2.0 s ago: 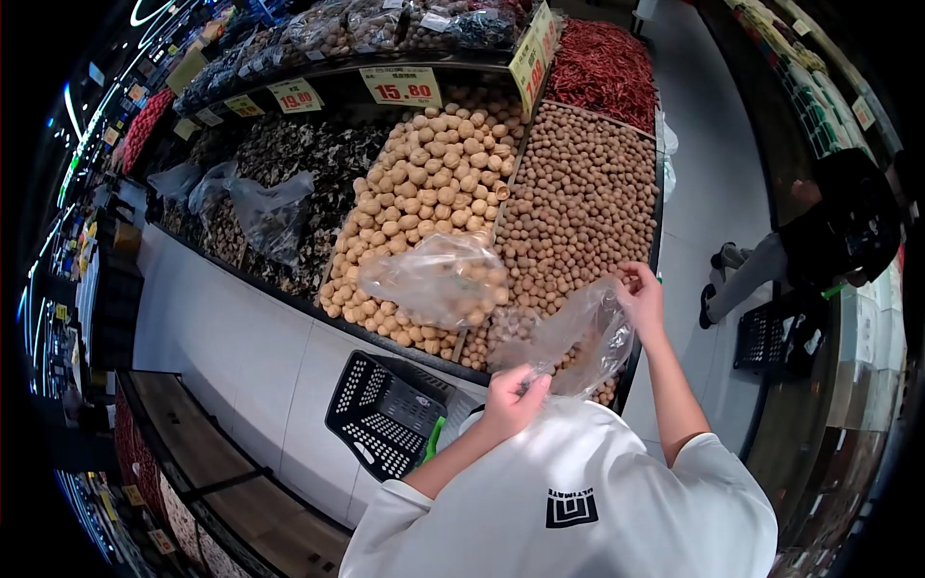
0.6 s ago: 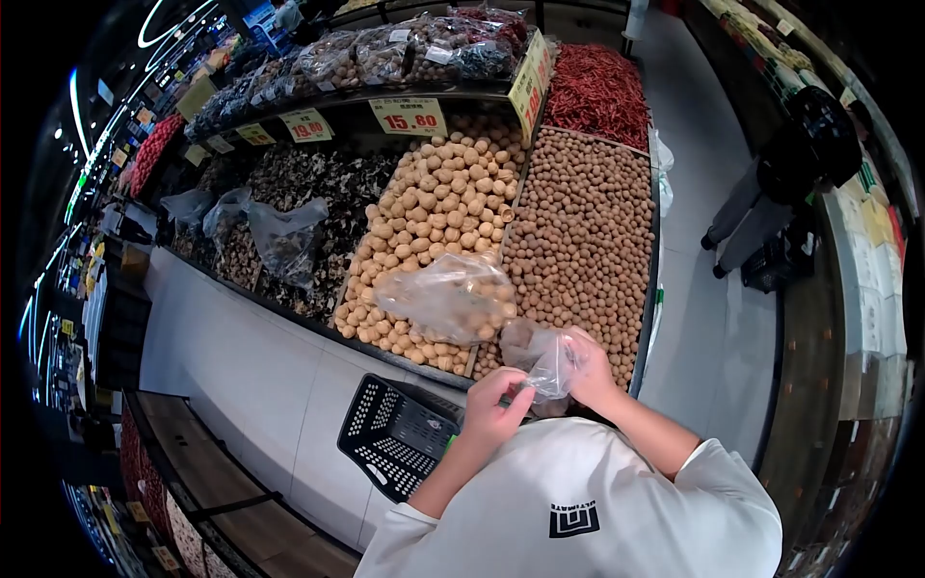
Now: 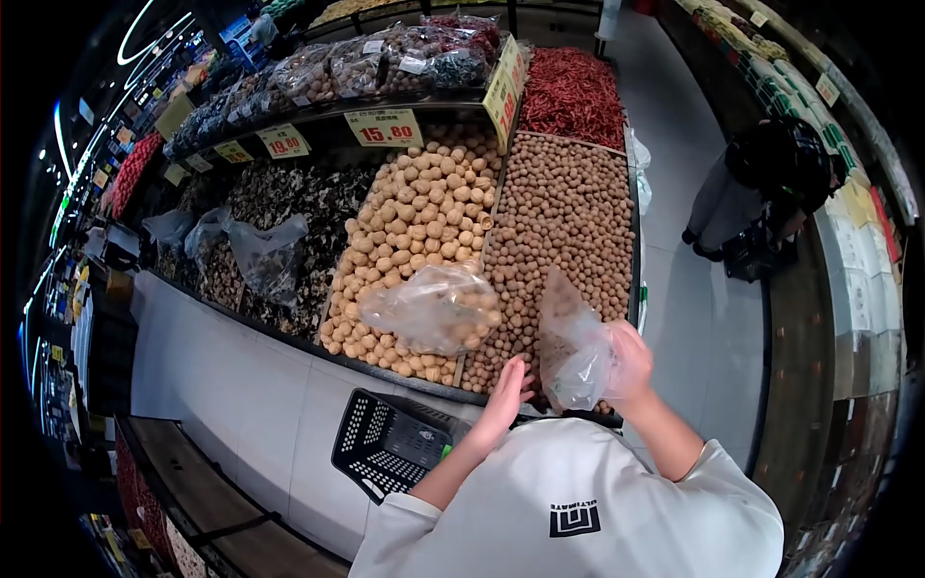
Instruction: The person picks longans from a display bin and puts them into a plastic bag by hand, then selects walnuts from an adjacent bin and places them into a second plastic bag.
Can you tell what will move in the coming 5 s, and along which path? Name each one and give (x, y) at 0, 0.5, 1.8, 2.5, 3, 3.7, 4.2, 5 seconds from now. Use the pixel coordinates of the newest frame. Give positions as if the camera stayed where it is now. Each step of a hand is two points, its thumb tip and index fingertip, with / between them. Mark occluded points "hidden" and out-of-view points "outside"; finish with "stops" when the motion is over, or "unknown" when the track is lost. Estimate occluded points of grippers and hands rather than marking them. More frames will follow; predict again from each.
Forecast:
clear plastic bag of longans: (574, 347) (593, 355) (578, 329) stops
clear plastic bag of walnuts: (432, 308) (432, 308) (432, 308) (432, 308) (432, 308) (432, 308) (434, 302) (395, 299)
black shopping basket with green handle: (393, 444) (393, 444) (393, 444) (282, 434) (266, 417) (289, 391) (288, 382) (283, 377)
left hand: (516, 362)/(523, 356) (555, 331)/(590, 335) (457, 489)/(423, 482) (360, 449)/(331, 439) (321, 435)/(302, 429) (312, 424)/(304, 433) (311, 416)/(295, 417) (314, 297)/(332, 303)
right hand: (585, 346)/(589, 327) (619, 353)/(619, 337) (476, 418)/(464, 400) (465, 422)/(453, 411) (465, 423)/(450, 411) (426, 381)/(427, 374) (426, 318)/(433, 291) (393, 265)/(398, 265)

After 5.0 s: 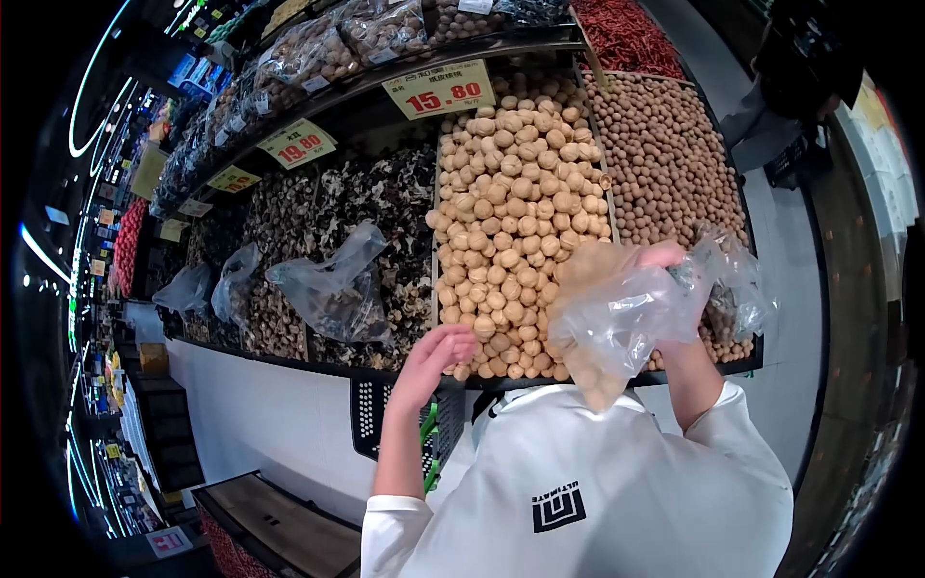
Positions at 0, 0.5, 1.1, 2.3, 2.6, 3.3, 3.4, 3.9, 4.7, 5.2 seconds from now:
clear plastic bag of walnuts: (622, 318) (550, 338) (554, 334) (571, 325) (570, 332) (575, 339) (575, 338) (575, 338) (558, 337) (552, 338)
left hand: (451, 334)/(470, 331) (489, 318)/(525, 307) (507, 322)/(535, 305) (523, 317)/(551, 304) (527, 320)/(555, 306) (531, 330)/(557, 314) (533, 330)/(559, 315) (538, 329)/(565, 313) (515, 336)/(543, 323) unknown
right hand: (641, 280)/(632, 274) (559, 246)/(550, 257) (561, 251)/(535, 260) (600, 257)/(566, 263) (580, 276)/(562, 276) (622, 275)/(578, 292) (620, 275)/(575, 292) (613, 273)/(584, 270) (607, 275)/(557, 287) (580, 274)/(545, 276)

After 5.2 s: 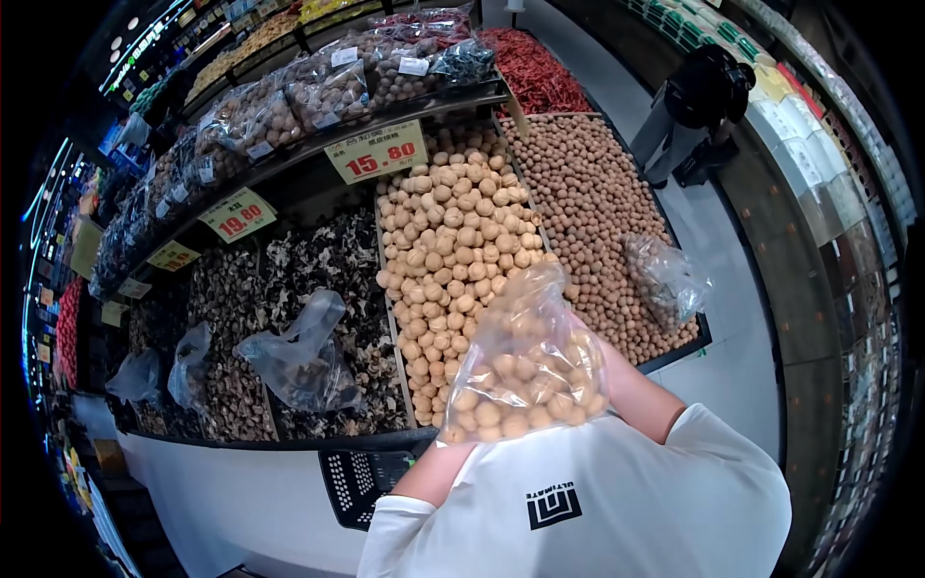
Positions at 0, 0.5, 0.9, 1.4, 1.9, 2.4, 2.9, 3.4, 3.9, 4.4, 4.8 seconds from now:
clear plastic bag of walnuts: (526, 361) (527, 365) (523, 360) (525, 361) (516, 362) (464, 393) (427, 385) (406, 414) (403, 387) (395, 475) (405, 416)
right hand: (541, 299)/(510, 308) (541, 303)/(520, 312) (569, 298)/(526, 310) (560, 306)/(539, 308) (545, 332)/(537, 320) (475, 426)/(469, 409) (476, 381)/(472, 371) (451, 438)/(447, 419) (440, 393)/(425, 388) (416, 481)/(411, 479) (422, 432)/(412, 426)

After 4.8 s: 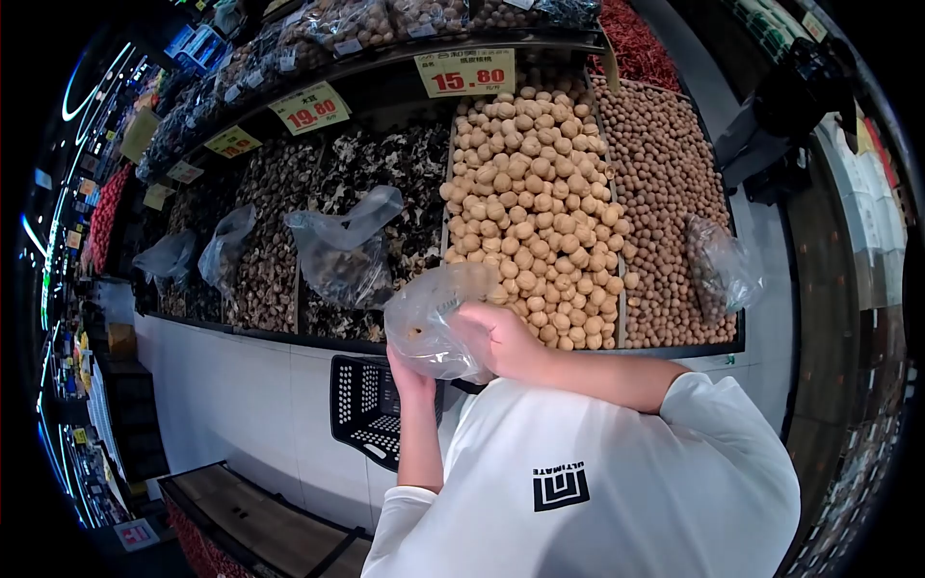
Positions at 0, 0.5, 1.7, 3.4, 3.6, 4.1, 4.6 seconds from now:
clear plastic bag of walnuts: (438, 322) (471, 291) (468, 313) (456, 297) (460, 297) (456, 280) (463, 283)
left hand: (391, 333)/(406, 316) (430, 310)/(425, 299) (428, 321)/(420, 312) (470, 343)/(460, 324) (477, 339)/(468, 323) (466, 322)/(458, 307) (470, 324)/(464, 311)
right hand: (455, 336)/(445, 327) (498, 288)/(488, 278) (512, 323)/(498, 308) (449, 301)/(436, 310) (456, 305)/(438, 312) (597, 226)/(597, 206) (632, 217)/(638, 207)

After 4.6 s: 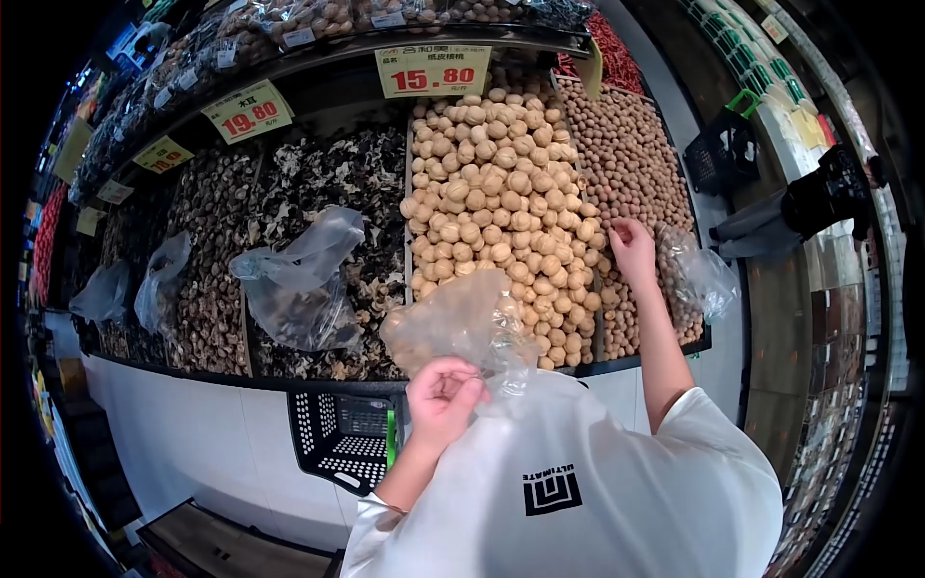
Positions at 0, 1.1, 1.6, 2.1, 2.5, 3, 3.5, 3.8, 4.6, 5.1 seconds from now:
clear plastic bag of walnuts: (462, 335) (483, 339) (501, 334) (511, 327) (510, 325) (506, 325) (505, 324) (508, 325) (495, 327) (493, 325)
left hand: (476, 381)/(468, 368) (483, 370)/(477, 363) (480, 358)/(472, 351) (482, 345)/(473, 340) (476, 344)/(468, 340) (472, 340)/(463, 337) (476, 340)/(469, 336) (478, 339)/(471, 336) (477, 362)/(467, 358) (480, 362)/(469, 357)
right hand: (612, 233)/(617, 222) (602, 255)/(609, 232) (614, 305)/(615, 288) (609, 292)/(611, 273) (612, 268)/(614, 253) (613, 292)/(609, 272) (587, 309)/(591, 297) (559, 346)/(558, 335) (452, 383)/(443, 386) (442, 377)/(443, 376)

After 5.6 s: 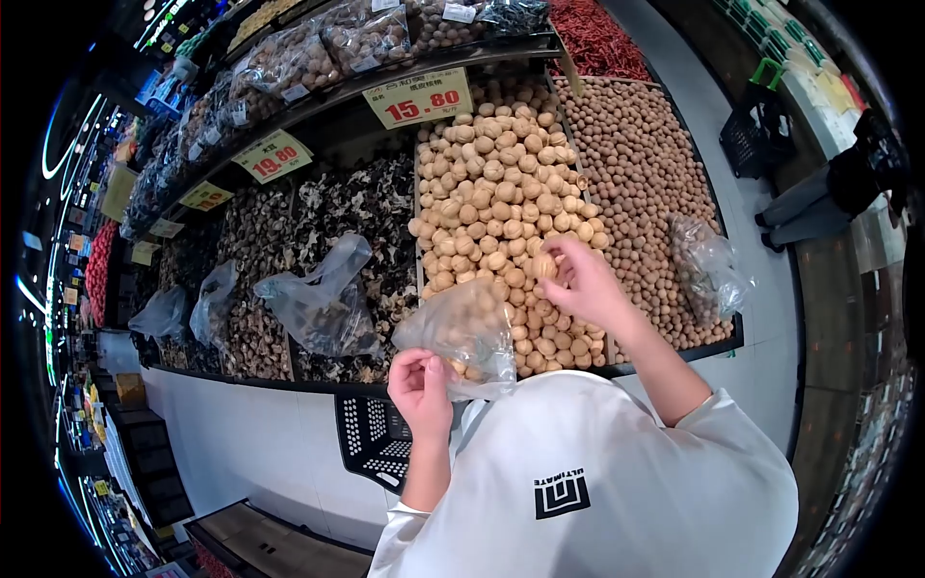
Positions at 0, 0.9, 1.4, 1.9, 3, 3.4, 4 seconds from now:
clear plastic bag of walnuts: (460, 337) (448, 332) (436, 331) (441, 331) (442, 334) (428, 331) (406, 310)
tan walnut: hidden hidden hidden hidden (519, 263) (484, 242) hidden
left hand: (434, 358)/(428, 353) (441, 359)/(435, 354) (449, 365)/(441, 358) (451, 363)/(446, 355) (434, 351)/(430, 346) (434, 357)/(429, 351) (426, 341)/(417, 331)
right hand: (544, 287)/(544, 254) (477, 366)/(472, 365) (447, 372)/(456, 378) (448, 375)/(456, 377) (524, 278)/(522, 257) (487, 248)/(480, 229) (404, 194)/(403, 190)

